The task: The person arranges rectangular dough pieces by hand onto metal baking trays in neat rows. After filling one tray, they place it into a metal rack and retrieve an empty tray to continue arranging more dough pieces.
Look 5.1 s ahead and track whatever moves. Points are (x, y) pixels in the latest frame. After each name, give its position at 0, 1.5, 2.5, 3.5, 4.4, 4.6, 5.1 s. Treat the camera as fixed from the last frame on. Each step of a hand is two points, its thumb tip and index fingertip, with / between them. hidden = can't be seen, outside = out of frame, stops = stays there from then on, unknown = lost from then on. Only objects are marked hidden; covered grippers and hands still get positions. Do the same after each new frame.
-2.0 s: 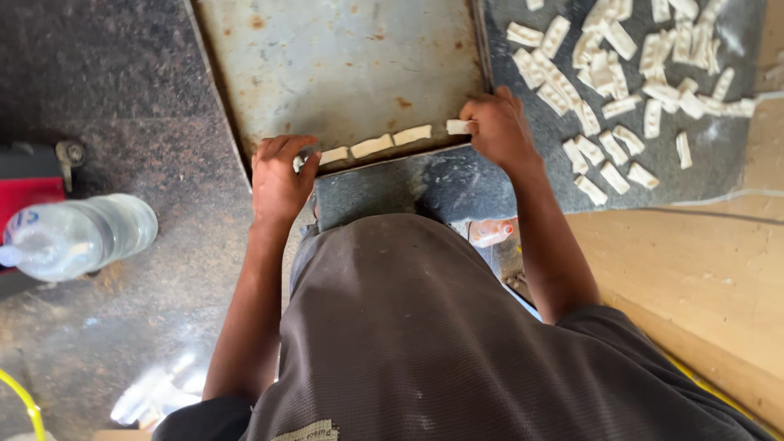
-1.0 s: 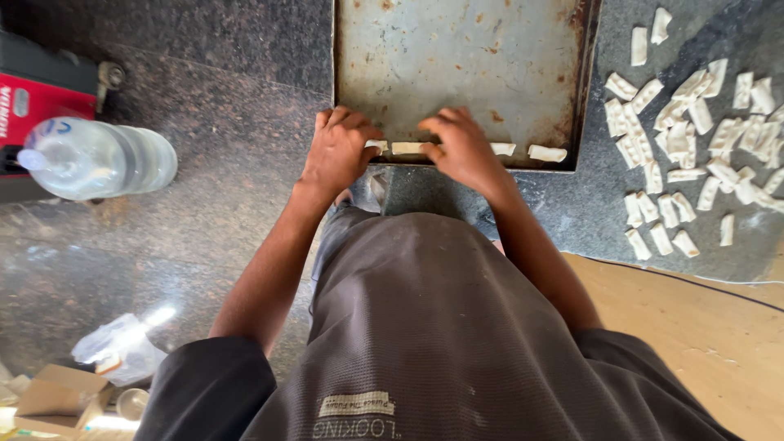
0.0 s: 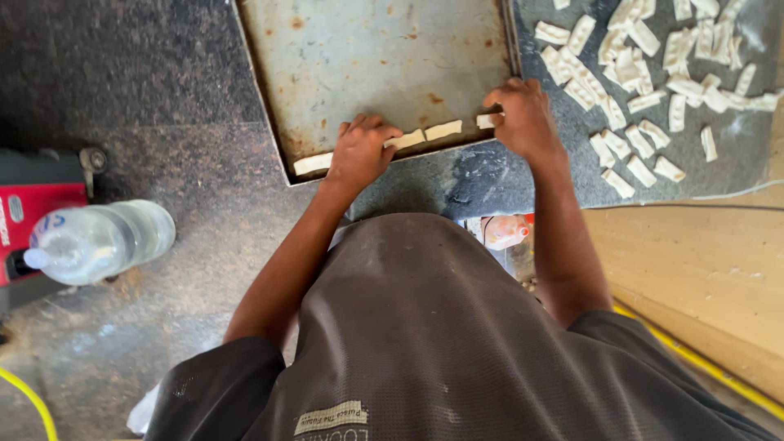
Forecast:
rectangular dough piece: hidden hidden (353, 108) (313, 137) (304, 139) stops
rectangular dough piece: hidden hidden (561, 103) (348, 129) stops
rectangular dough piece: (552, 33) (552, 33) (552, 33) (552, 33) (552, 33) (552, 33) (526, 46)
left hand: (391, 148)/(398, 136) (563, 81)/(565, 59) (358, 108)/(350, 96) (297, 140)/(293, 141) (526, 78)/(526, 60) (558, 47)/(564, 20) (523, 52)/(522, 35)
right hand: (490, 120)/(484, 105) (621, 98)/(629, 90) (570, 109)/(580, 104) (349, 130)/(349, 119) (598, 71)/(604, 63) (586, 69)/(600, 58) (585, 63)/(600, 55)

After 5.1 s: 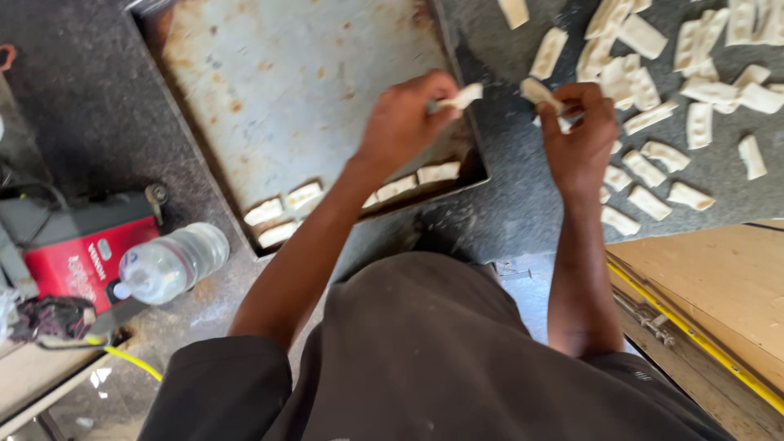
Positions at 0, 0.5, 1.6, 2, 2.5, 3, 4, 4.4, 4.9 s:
rectangular dough piece: (463, 97) (346, 178) stops
rectangular dough piece: (541, 94) (379, 165) (385, 160) stops
rectangular dough piece: (555, 125) (555, 125) (555, 125) (555, 125) (454, 134) (254, 185) stops
rectangular dough piece: (594, 142) (594, 142) (594, 142) (596, 141) (575, 147) (366, 198) (291, 166) stops
rectangular dough piece: (591, 184) (591, 184) (591, 184) (591, 184) (591, 184) (591, 184) (591, 184) (591, 184) (595, 202)
left hand: (453, 113)/(447, 96) (340, 184)/(339, 174) (375, 167)/(375, 143) (551, 137)/(567, 102) (444, 138)/(441, 125) (242, 193)/(234, 186) (370, 223)/(366, 208) (561, 202)/(556, 176) (585, 196)/(584, 191)
right hand: (539, 106)/(555, 97) (380, 170)/(383, 160) (605, 138)/(614, 129) (606, 155)/(628, 134) (589, 160)/(598, 152) (363, 209)/(363, 199) (638, 209)/(640, 206) (625, 233)/(639, 225) (616, 232)/(629, 228)

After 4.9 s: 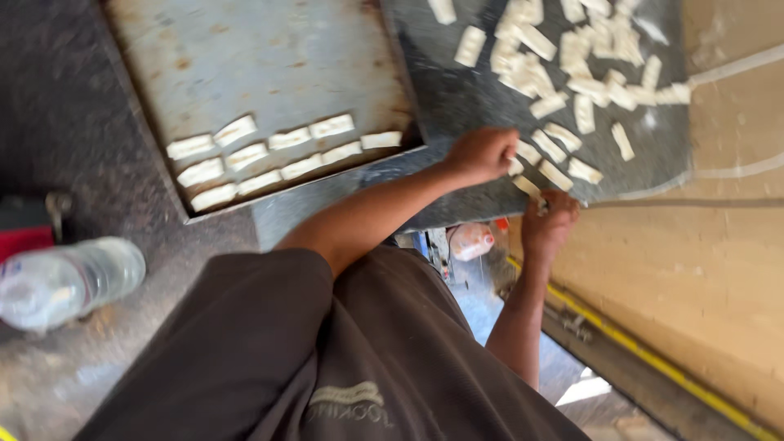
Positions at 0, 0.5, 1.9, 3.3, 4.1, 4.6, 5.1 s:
rectangular dough piece: (513, 164) (287, 113) (284, 94) stops
rectangular dough piece: (528, 187) (480, 162) (323, 98) stops
rectangular dough piece: (528, 152) (528, 152) (528, 152) (449, 121) (202, 115) (198, 117) hidden
rectangular dough piece: (555, 175) (555, 175) (555, 175) (556, 167) (409, 88) (207, 101) (239, 64)
left hand: (505, 156)/(504, 150) (279, 111)/(277, 101) (278, 106)/(277, 93) (449, 124)/(447, 108) (177, 126)/(179, 113) (169, 133)/(172, 119) (213, 110)/(211, 100)
right hand: (533, 198)/(542, 193) (488, 159)/(494, 145) (400, 82)/(404, 78) (561, 178)/(581, 167) (422, 85)/(426, 62) (221, 101)/(208, 89) (294, 114)/(292, 103)

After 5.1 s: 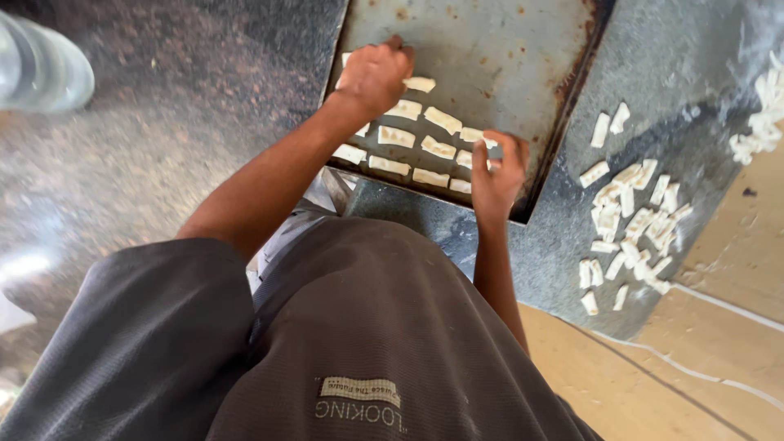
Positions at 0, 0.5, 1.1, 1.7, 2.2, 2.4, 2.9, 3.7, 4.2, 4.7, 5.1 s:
rectangular dough piece: (594, 174) (594, 174) (594, 174) (606, 168) (573, 151) (491, 94) (462, 91) (455, 112) (452, 124) stops
rectangular dough piece: hidden hidden hidden (610, 214) (612, 219) (630, 222) (494, 103) (489, 101) (490, 133) stops
left hand: (397, 73)/(401, 63) (459, 35)/(473, 27) (552, 192)/(554, 179) (603, 181)/(593, 165) (565, 153)/(571, 140) (491, 91)/(494, 75) (451, 90)/(455, 76) (477, 101)/(492, 86) (503, 180)/(506, 164) (481, 218)/(472, 205) (525, 246)/(514, 237)
right hand: (479, 144)/(486, 136) (524, 246)/(531, 244) (628, 246)/(635, 243) (623, 212)/(633, 210) (624, 222)/(633, 218) (639, 229)/(651, 228) (504, 110)/(522, 108) (507, 105)/(517, 96) (628, 256)/(631, 256) (619, 245)/(625, 244) (619, 201)/(628, 206)

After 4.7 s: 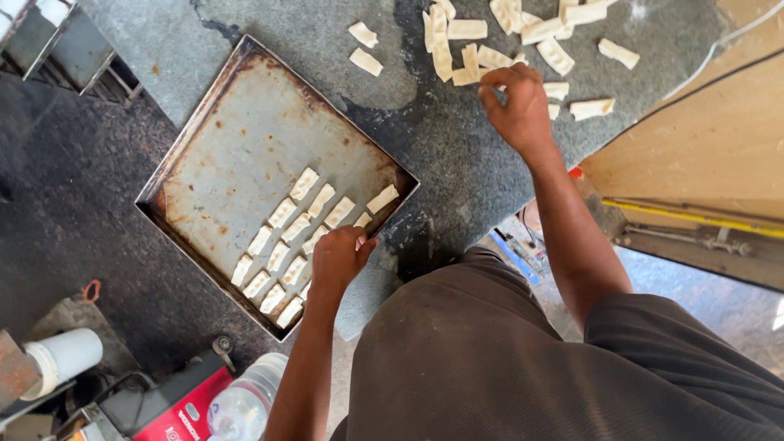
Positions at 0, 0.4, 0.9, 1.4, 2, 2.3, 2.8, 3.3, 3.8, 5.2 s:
rectangular dough piece: (467, 76) (460, 70) (440, 61) (383, 155) (260, 260) (258, 270) (267, 270) (260, 270) (258, 271) (251, 274)
rectangular dough piece: hidden hidden hidden hidden (445, 60) (357, 115) (280, 246) (273, 249) stops
left hand: (376, 243)/(361, 247) (413, 220)/(403, 224) (397, 106)/(398, 107) (370, 158)/(376, 147) (251, 268)/(241, 260) (249, 282)/(248, 275) (250, 283)/(252, 279) (251, 287)/(246, 282) (247, 287)/(243, 281) (426, 66)/(405, 64)
right hand: (488, 90)/(490, 81) (448, 63)/(462, 50) (430, 54)/(435, 44) (393, 141)/(393, 136) (422, 67)/(425, 57) (351, 131)/(348, 120) (264, 260)/(261, 253) (257, 262)/(254, 257) (301, 240)/(292, 231) (468, 33)/(468, 9)

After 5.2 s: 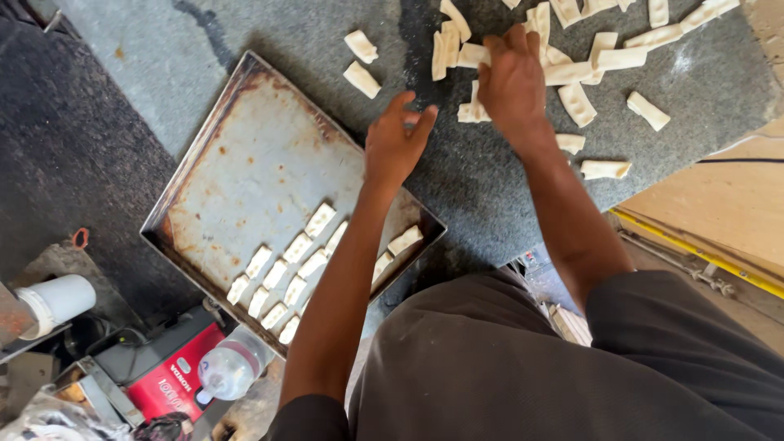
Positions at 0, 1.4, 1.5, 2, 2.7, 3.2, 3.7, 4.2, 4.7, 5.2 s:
rectangular dough piece: (440, 55) (275, 229) stops
rectangular dough piece: (475, 55) (274, 193) (283, 206) (289, 208) (297, 201) stops
rectangular dough piece: hidden hidden hidden (478, 100) (478, 100) (476, 93) (463, 100) (197, 256) (219, 272) (213, 278)
rectangular dough piece: hidden hidden hidden hidden (503, 100) (500, 86) (477, 105) (357, 217) (223, 265) (223, 262)
left hand: (433, 111)/(410, 98) (264, 239)/(266, 228) (266, 240)/(268, 230) (271, 242)/(261, 234) (422, 150)/(413, 130) (476, 88)/(468, 82) (457, 102)/(454, 91) (199, 261)/(201, 261) (211, 283)/(212, 287) (214, 280)/(193, 274)
right hand: (487, 68)/(490, 42) (275, 213)/(262, 210) (282, 220)/(268, 217) (284, 224)/(264, 222) (529, 108)/(536, 94) (508, 105)/(512, 97) (493, 108)/(497, 89) (373, 210)/(363, 201) (225, 252)/(215, 251) (308, 228)/(303, 222)

